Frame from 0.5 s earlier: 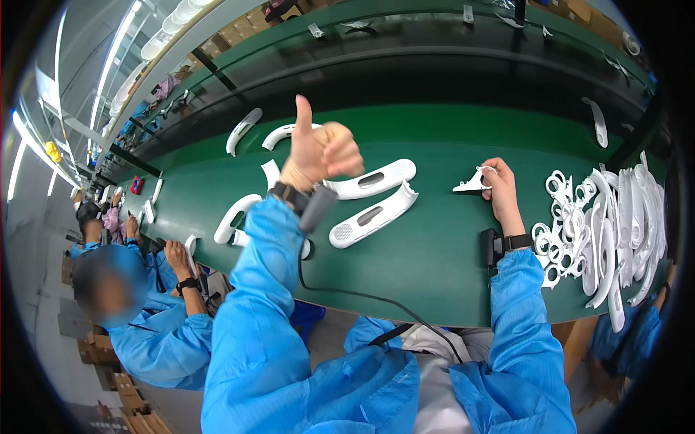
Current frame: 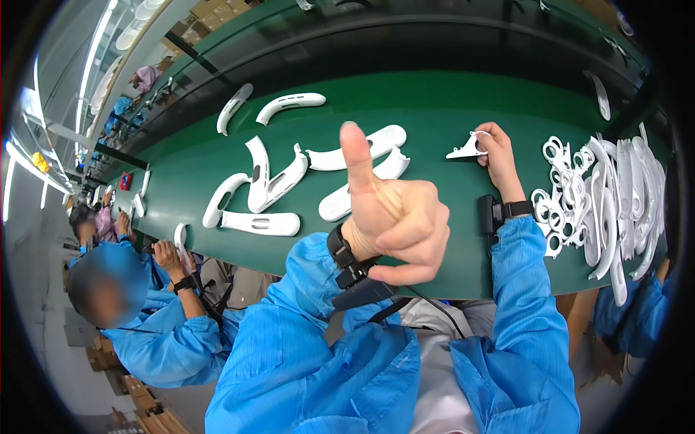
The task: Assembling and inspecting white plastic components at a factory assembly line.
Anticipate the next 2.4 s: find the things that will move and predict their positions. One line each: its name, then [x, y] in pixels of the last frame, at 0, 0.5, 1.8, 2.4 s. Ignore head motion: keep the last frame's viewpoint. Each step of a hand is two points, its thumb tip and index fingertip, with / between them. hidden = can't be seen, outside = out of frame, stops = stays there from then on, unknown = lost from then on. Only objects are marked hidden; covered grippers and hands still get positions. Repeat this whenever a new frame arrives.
left hand: [330, 119]/[377, 238] [412, 169]/[404, 261] [369, 167]/[414, 255] [369, 53]/[368, 53]

